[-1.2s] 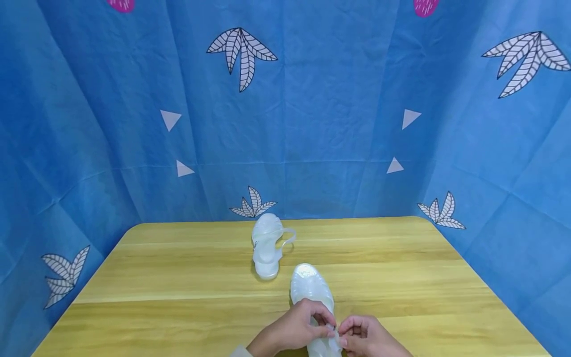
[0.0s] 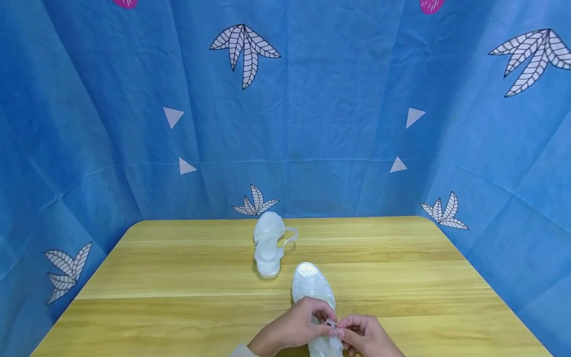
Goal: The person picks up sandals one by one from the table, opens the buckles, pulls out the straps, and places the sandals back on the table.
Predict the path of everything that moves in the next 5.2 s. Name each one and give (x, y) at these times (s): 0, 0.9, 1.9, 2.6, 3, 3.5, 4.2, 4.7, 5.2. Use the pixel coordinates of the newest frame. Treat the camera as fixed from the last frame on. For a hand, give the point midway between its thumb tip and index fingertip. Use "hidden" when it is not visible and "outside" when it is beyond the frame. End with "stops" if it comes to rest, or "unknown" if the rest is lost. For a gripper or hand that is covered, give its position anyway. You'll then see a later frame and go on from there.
right hand: (337, 331) (337, 326) (340, 318) (338, 328) stops

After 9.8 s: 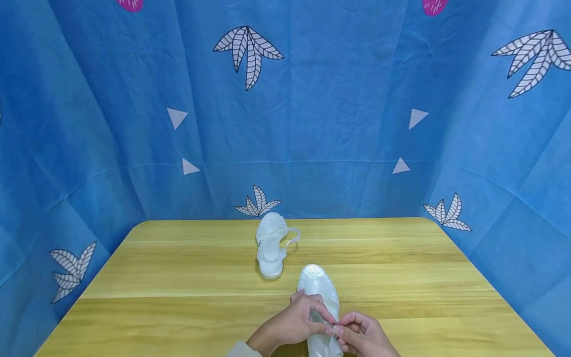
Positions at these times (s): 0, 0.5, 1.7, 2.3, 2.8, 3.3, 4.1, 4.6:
translucent white sandal: (320, 315) (320, 316) (322, 315) (321, 316) (321, 308) (320, 284) (314, 260) (308, 252)
left hand: (338, 327) (336, 328) (316, 296) (313, 356) (316, 351) (319, 318) (314, 284) (306, 276)
right hand: (336, 326) (335, 328) (339, 325) (337, 327) (334, 319) (331, 286) (324, 260) (319, 254)

